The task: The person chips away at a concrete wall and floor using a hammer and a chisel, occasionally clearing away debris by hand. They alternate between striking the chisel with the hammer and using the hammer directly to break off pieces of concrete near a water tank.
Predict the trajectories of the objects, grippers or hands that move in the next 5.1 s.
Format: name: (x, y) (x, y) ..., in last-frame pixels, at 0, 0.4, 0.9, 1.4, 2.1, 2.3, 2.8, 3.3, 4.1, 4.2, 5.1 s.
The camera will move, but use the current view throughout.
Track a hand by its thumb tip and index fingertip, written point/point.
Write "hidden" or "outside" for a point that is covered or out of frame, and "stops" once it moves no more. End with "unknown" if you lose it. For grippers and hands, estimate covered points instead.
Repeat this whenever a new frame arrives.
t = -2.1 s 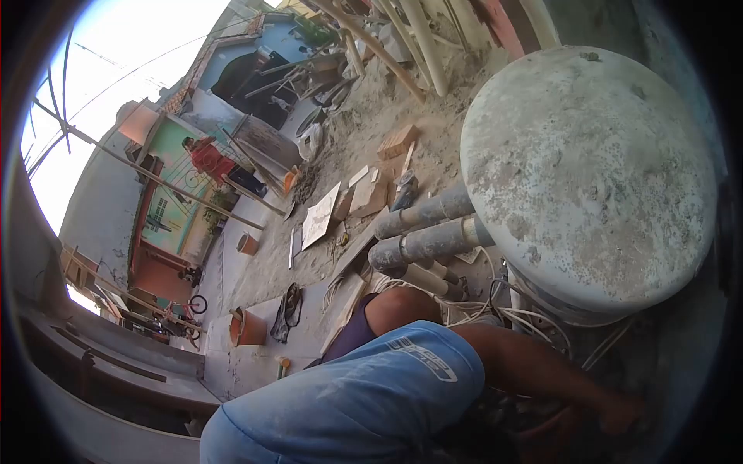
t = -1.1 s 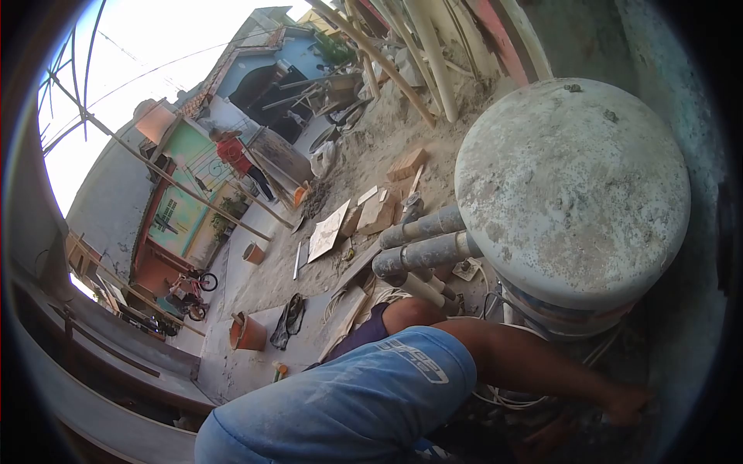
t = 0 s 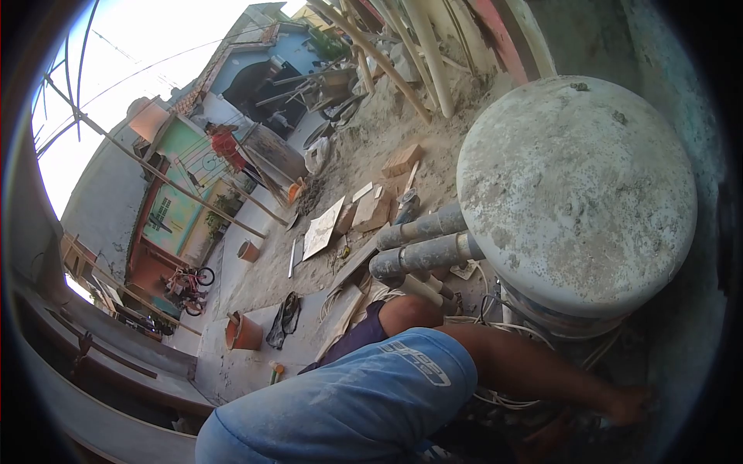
chisel with green handle: hidden hidden hidden hidden (603, 445) (601, 455) (614, 433) (587, 463) (601, 461) (605, 460) outside
left hand: (639, 415)/(649, 401) (638, 406)/(647, 402) (635, 409)/(647, 398) (636, 413)/(651, 400) (632, 430)/(634, 425) (627, 440)/(628, 438) (634, 431)/(629, 433) outside outside outside outside
right hand: (582, 393)/(583, 391) (583, 393)/(584, 392) (583, 397)/(584, 396) (585, 400)/(586, 399) (584, 420)/(585, 419) (582, 424)/(583, 424) outside outside outside outside outside

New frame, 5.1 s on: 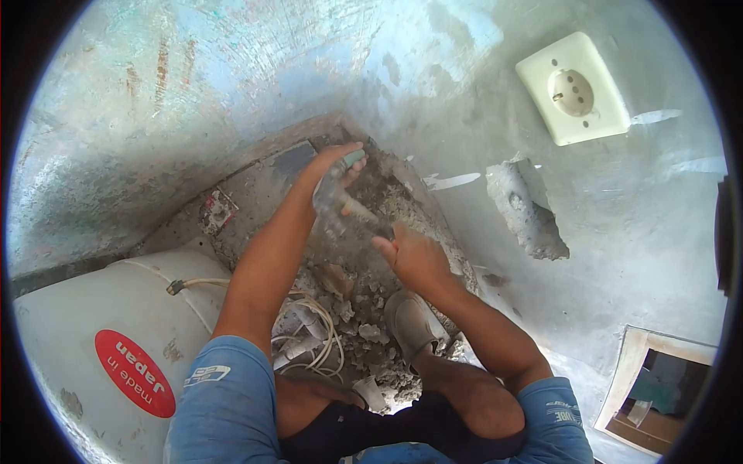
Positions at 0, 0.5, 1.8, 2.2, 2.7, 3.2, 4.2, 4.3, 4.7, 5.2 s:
claw hammer with orange and black handle: (362, 216) (341, 239) (365, 306) (360, 323) (359, 324) (370, 243) (355, 342) (378, 234) (372, 233) (349, 252)
chisel with green handle: (353, 158) (353, 162) (355, 182) (350, 182) (354, 178) (354, 179) (352, 172) stops
left hand: (357, 140)/(360, 149) (361, 145)/(362, 155) (363, 156)/(360, 164) (359, 157)/(358, 169) (361, 152)/(359, 164) stops
right hand: (374, 254)/(397, 243) (361, 279)/(387, 262) (379, 312)/(396, 284) (372, 316)/(392, 290) (374, 298)/(388, 278) (381, 268)/(401, 266) (370, 312)/(384, 283) (374, 277)/(395, 263) (380, 252)/(402, 250) (375, 266)/(399, 263)

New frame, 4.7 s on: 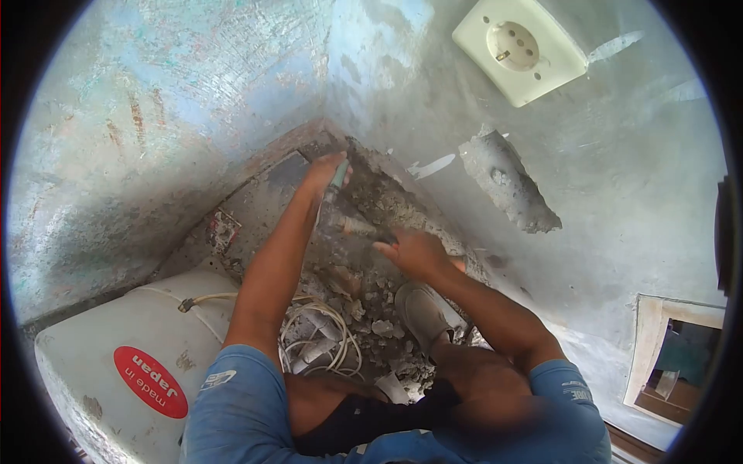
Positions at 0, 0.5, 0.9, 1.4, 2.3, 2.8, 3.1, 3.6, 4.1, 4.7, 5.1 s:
claw hammer with orange and black handle: (365, 231) (341, 252) (346, 277) (326, 267) (253, 294) (301, 225) (297, 210) (330, 199) (313, 220) (273, 313) (264, 332)
chisel with green handle: (340, 173) (338, 174) (334, 172) (317, 145) (323, 154) (324, 154) (328, 153) (331, 156) stops
left hand: (346, 150)/(345, 161) (346, 149)/(348, 164) (339, 152)/(346, 161) (328, 146)/(336, 137) (340, 154)/(339, 145) (338, 159)/(340, 148) (342, 156)/(342, 145) (341, 152)/(340, 142) (345, 155)/(344, 143) stops
right hand: (375, 248)/(397, 243) (368, 262)/(393, 256) (370, 298)/(393, 271) (347, 292)/(368, 262) (300, 305)/(313, 262) (334, 264)/(358, 242) (319, 260)/(341, 235) (337, 236)/(365, 230) (352, 254)/(378, 248) (309, 316)/(328, 276) (303, 334)/(328, 293)

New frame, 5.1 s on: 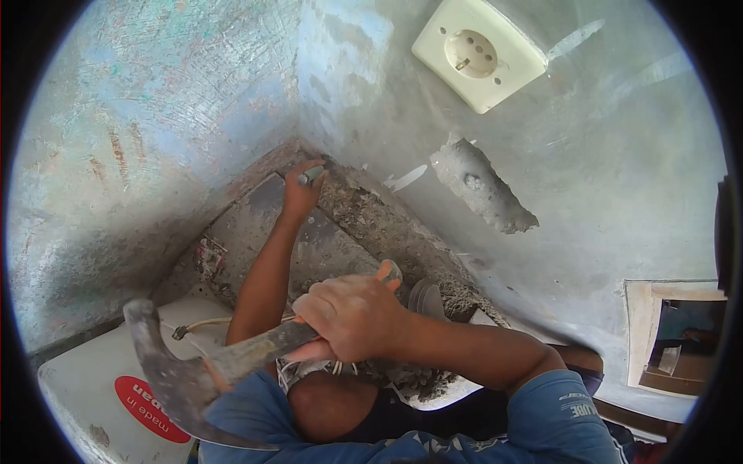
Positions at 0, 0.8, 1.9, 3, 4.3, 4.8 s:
claw hammer with orange and black handle: (255, 354) (235, 335) (337, 214) (362, 210) (371, 215) (384, 195)
chisel with green handle: (311, 174) (313, 175) hidden (335, 181) (337, 167) (337, 165)
left hand: (325, 172)/(322, 163) (325, 172)/(323, 164) (332, 166)/(330, 159) (331, 189)/(328, 170) (329, 168)/(325, 162) (336, 176)/(334, 170)
right hand: (292, 352)/(314, 311) (282, 344)/(305, 309) (359, 242)/(377, 241) (367, 239)/(389, 242) (370, 239)/(390, 240) (376, 231)/(395, 234)

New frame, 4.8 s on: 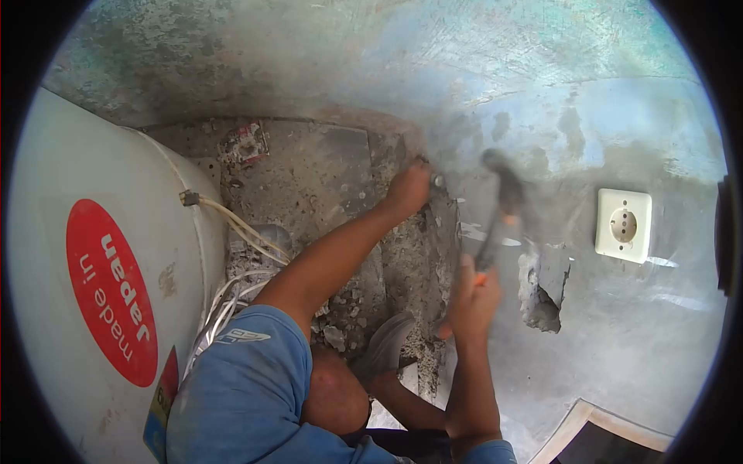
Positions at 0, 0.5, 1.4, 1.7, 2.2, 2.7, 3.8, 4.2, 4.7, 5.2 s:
claw hammer with orange and black handle: (490, 241) (566, 275) (495, 308) (500, 334) (513, 338) (507, 317) (498, 313) (491, 319) (459, 320) (514, 277)
chisel with green handle: (433, 177) (433, 177) (338, 114) (348, 148) (342, 199) (402, 216) (326, 162) (359, 137) (405, 149) (407, 155)
left hand: (424, 184)/(426, 178) (420, 180)/(423, 176) (358, 117)/(361, 121) (352, 165)/(342, 156) (331, 214)/(322, 202) (389, 221)/(389, 214) (345, 174)/(344, 167) (376, 143)/(374, 137) (417, 164)/(417, 157) (419, 164)/(417, 160)
right hand: (465, 261)/(469, 273) (523, 262)/(509, 281) (462, 315)/(459, 321) (472, 354)/(472, 362) (495, 356)/(498, 365) (495, 345)/(496, 352) (488, 347)/(489, 350) (482, 352)/(485, 358) (453, 350)/(458, 346) (498, 318)/(505, 297)

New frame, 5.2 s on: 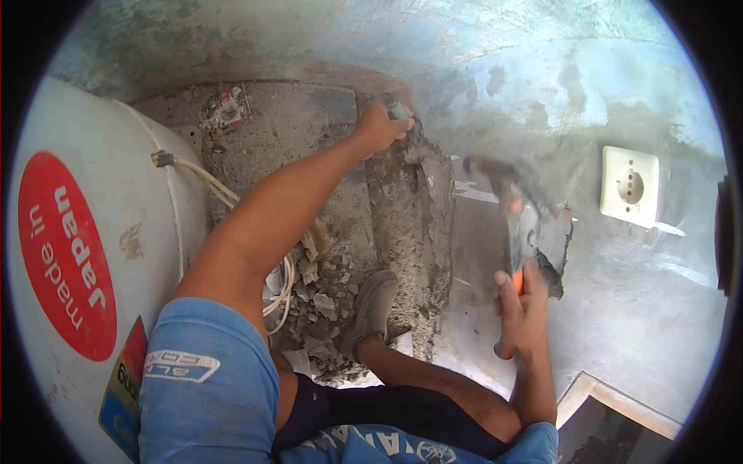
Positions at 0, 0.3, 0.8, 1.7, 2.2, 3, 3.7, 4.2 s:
claw hammer with orange and black handle: (514, 238) (505, 133) (435, 71) (422, 151) (422, 125) (442, 143) (556, 47) (567, 41)
chisel with green handle: (397, 111) (397, 118) (403, 122) (401, 132) (400, 138) (412, 131) (416, 129) (386, 125)
left hand: (409, 121)/(408, 117) (413, 129)/(411, 125) (416, 129)/(410, 125) (415, 137)/(398, 132) (410, 130)/(395, 133) (420, 135)/(402, 132) (426, 138)/(411, 130) (398, 132)/(387, 132)
right hand: (498, 281)/(505, 259) (520, 188)/(532, 133) (486, 121)/(464, 56) (453, 189)/(434, 137) (458, 158)/(442, 105) (466, 184)/(465, 132) (523, 134)/(567, 31) (557, 142)/(586, 47)

